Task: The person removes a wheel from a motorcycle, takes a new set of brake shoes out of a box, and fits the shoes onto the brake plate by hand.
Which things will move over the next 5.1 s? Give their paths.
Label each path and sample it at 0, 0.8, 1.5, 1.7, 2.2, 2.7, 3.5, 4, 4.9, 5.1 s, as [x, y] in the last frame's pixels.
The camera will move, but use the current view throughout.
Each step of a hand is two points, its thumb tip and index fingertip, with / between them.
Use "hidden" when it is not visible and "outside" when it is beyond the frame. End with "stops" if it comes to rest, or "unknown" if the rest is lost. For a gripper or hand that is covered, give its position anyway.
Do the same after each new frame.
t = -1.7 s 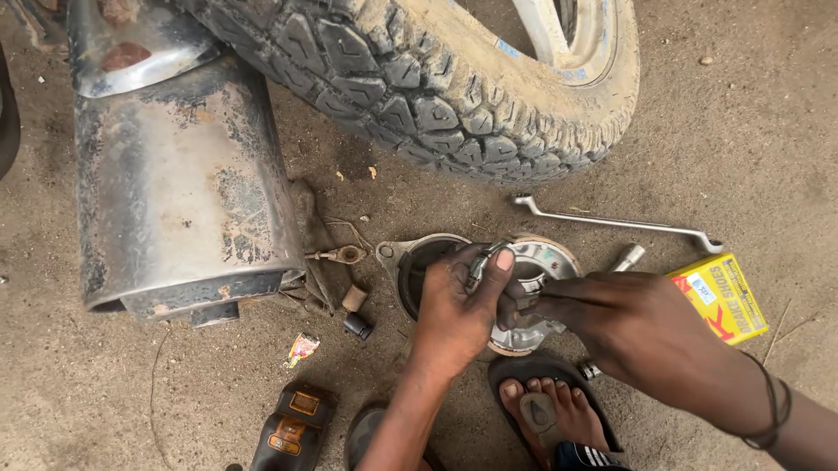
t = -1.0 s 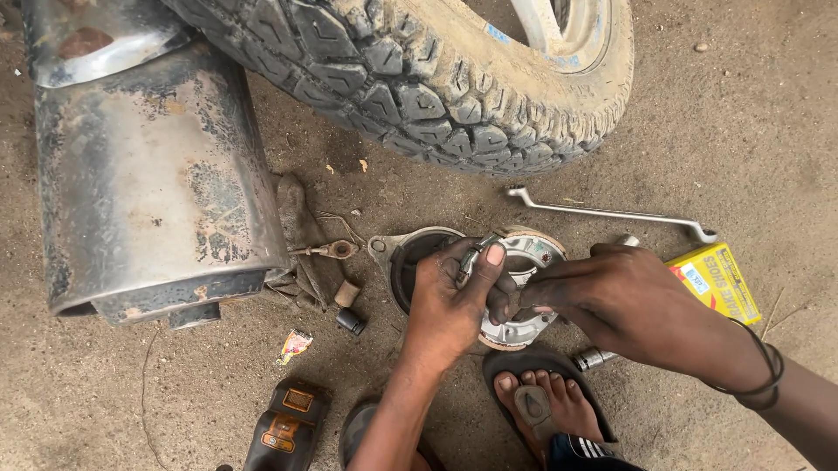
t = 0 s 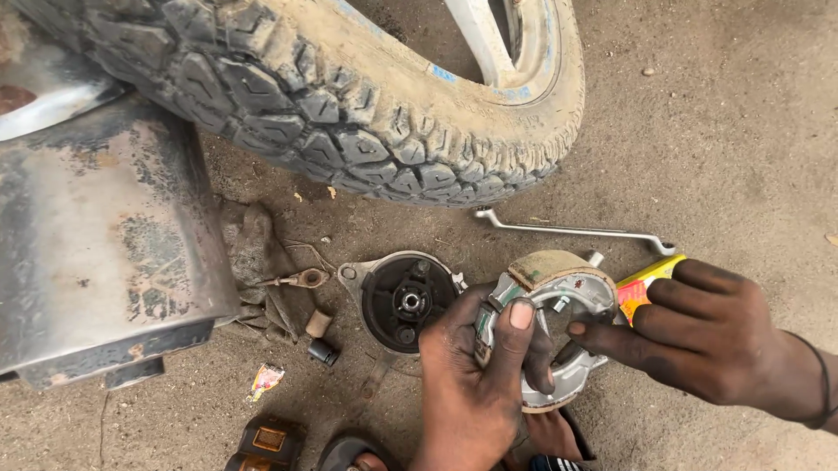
pair of new silver brake shoes: [547, 330] [555, 337] [493, 374] [448, 392] outside outside outside outside outside outside
round black and silver brake plate: [409, 301] [409, 301] [409, 301] [409, 301] [409, 301] [379, 336] [421, 324] [449, 391] [440, 387] [428, 365]
worn dark brake shoe: [462, 281] [462, 281] [462, 281] [462, 281] [520, 267] [515, 283] stops
left hand: [524, 317]/[527, 306] [541, 335]/[552, 332] [467, 342]/[478, 348] [431, 366]/[443, 373] outside outside outside outside outside outside
right hand: [625, 345]/[580, 326] [602, 348]/[575, 305] [512, 403]/[497, 355] [507, 317]/[502, 297] [531, 284]/[528, 240] [449, 374]/[398, 329] [458, 354]/[436, 335] [482, 379]/[470, 330] [460, 404]/[481, 295] [435, 378]/[476, 288]

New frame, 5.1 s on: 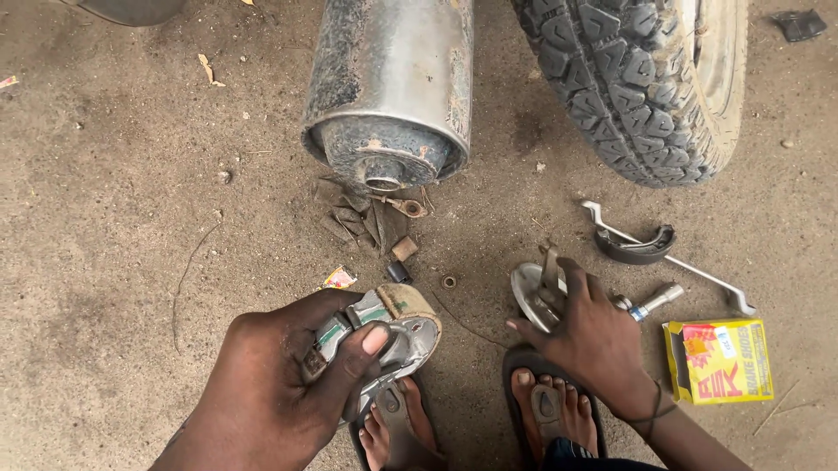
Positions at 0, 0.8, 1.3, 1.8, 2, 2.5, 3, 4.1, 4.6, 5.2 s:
pair of new silver brake shoes: [380, 344] [378, 350] [379, 341] [397, 337] [413, 330] [401, 325] [400, 323] [390, 336] [470, 355] [453, 355]
round black and silver brake plate: [543, 294] [520, 308] [524, 295] [524, 294] [525, 299] [536, 283] [553, 251] [574, 249] [539, 261] [530, 256]
small dark coil spring: hidden hidden hidden hidden hidden hidden hidden [396, 362] [492, 373] [479, 365]
left hand: [377, 338]/[383, 335] [380, 342]/[383, 325] [377, 335]/[381, 327] [402, 330]/[409, 320] [417, 324]/[420, 318] [403, 314]/[409, 312] [398, 310]/[398, 309] [384, 315]/[384, 310] [442, 328]/[451, 318] [431, 325]/[440, 323]
right hand: [512, 329]/[568, 267] [534, 306]/[544, 283] [534, 295]/[558, 282] [472, 330]/[528, 263] [478, 343]/[523, 256] [541, 336]/[553, 254] [549, 306]/[597, 223] [568, 283]/[600, 223] [545, 271]/[518, 226] [540, 277]/[501, 231]

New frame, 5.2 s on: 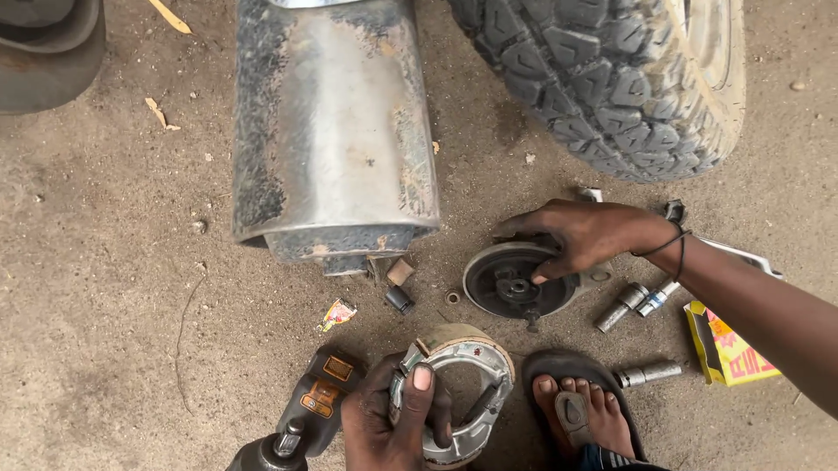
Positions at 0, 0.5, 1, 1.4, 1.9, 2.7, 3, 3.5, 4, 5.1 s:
pair of new silver brake shoes: [454, 395] [454, 396] [454, 398] [455, 400] [456, 411] [461, 417] [465, 419] [473, 414] [466, 409] [467, 394]
round black and silver brake plate: [521, 280] [527, 284] [528, 285] [526, 296] [527, 304] [535, 310] [538, 314] [533, 303] [535, 294] [515, 276]
small dark coil spring: [483, 402] [481, 403] [479, 405] [480, 408] [482, 424] [486, 434] [490, 434] [500, 430] [494, 423] [494, 408]
left hand: [426, 367]/[437, 358] [428, 367]/[440, 365] [428, 369]/[441, 366] [429, 372]/[445, 381] [427, 386]/[444, 383] [435, 387]/[454, 385] [436, 387]/[455, 395] [446, 387]/[459, 386] [438, 377]/[451, 391] [439, 363]/[453, 371]
right hand: [538, 285]/[490, 238] [507, 256]/[521, 249] [548, 249]/[498, 233] [546, 269]/[507, 261] [550, 279]/[497, 279] [514, 293]/[519, 289] [524, 291]/[530, 294] [512, 280]/[515, 271] [509, 238]/[551, 269] [513, 261]/[509, 233]

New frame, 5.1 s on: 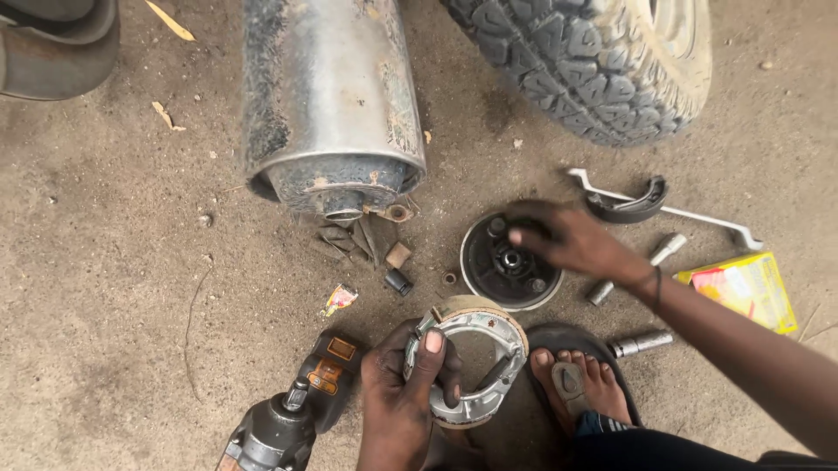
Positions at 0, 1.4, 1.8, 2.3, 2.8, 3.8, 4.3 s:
round black and silver brake plate: [512, 260] [538, 256] [528, 260] [535, 255] [538, 261] [544, 249] [544, 249]
left hand: [439, 334]/[453, 344] [444, 337]/[459, 346] [441, 341]/[456, 360] [434, 344]/[450, 347] [429, 344]/[447, 356] [449, 341]/[458, 360] [436, 341]/[447, 354]
right hand: [508, 244]/[503, 219] [488, 318]/[513, 237] [489, 328]/[507, 232] [511, 327]/[517, 241] [539, 259]/[565, 244] [568, 297]/[567, 282] [525, 293]/[535, 289]

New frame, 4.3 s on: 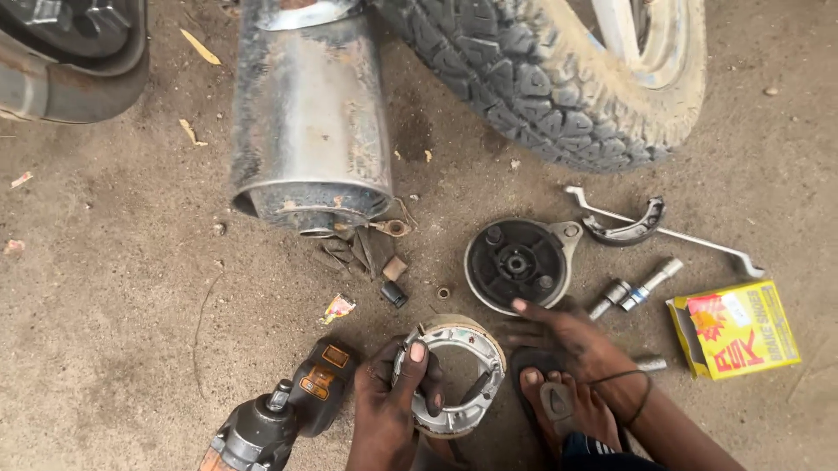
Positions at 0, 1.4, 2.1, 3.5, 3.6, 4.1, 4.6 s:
pair of new silver brake shoes: [452, 375] [486, 363] [548, 376] [545, 347] [549, 352] [538, 343] [476, 385]
small dark coil spring: [477, 386] [506, 378] hidden hidden hidden hidden hidden
left hand: [422, 348]/[434, 361] [465, 329]/[474, 347] [550, 362]/[549, 344] [547, 334]/[547, 321] [551, 338]/[550, 322] [537, 324]/[538, 319] [441, 349]/[455, 329]
right hand: [521, 306]/[534, 303] [568, 340]/[564, 341] [564, 351]/[554, 335] [591, 336]/[561, 304] [577, 321]/[552, 289] [570, 355]/[547, 309] [536, 359]/[534, 340]

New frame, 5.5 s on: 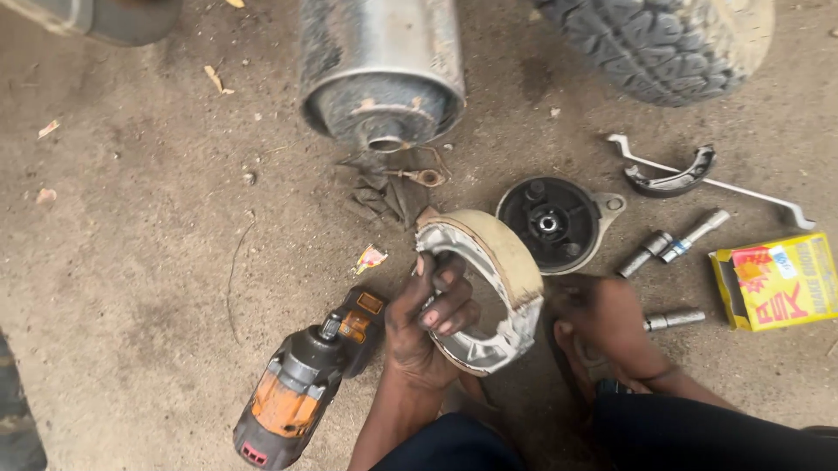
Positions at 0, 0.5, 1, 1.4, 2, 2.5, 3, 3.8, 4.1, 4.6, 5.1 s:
pair of new silver brake shoes: [479, 292] [468, 286] [473, 296] [488, 291] [587, 287] [583, 290] [577, 287] [564, 282] [564, 277] [568, 277] [575, 285]
left hand: [414, 264]/[438, 261] [411, 264]/[427, 260] [418, 267]/[433, 265] [438, 261]/[449, 265] [556, 261]/[568, 260] [555, 262]/[567, 266] [545, 256]/[556, 259] [533, 245]/[543, 254] [527, 241]/[540, 247] [530, 238]/[543, 247] [546, 252]/[557, 257]
right hand: [562, 299]/[566, 289] [627, 301]/[619, 310] [784, 315]/[760, 317] [737, 305]/[733, 264] [622, 310]/[610, 293] [612, 308]/[603, 289] [607, 307]/[600, 290] [598, 295]/[586, 281] [596, 287]/[589, 274] [610, 284]/[592, 273] [600, 285]/[579, 288]

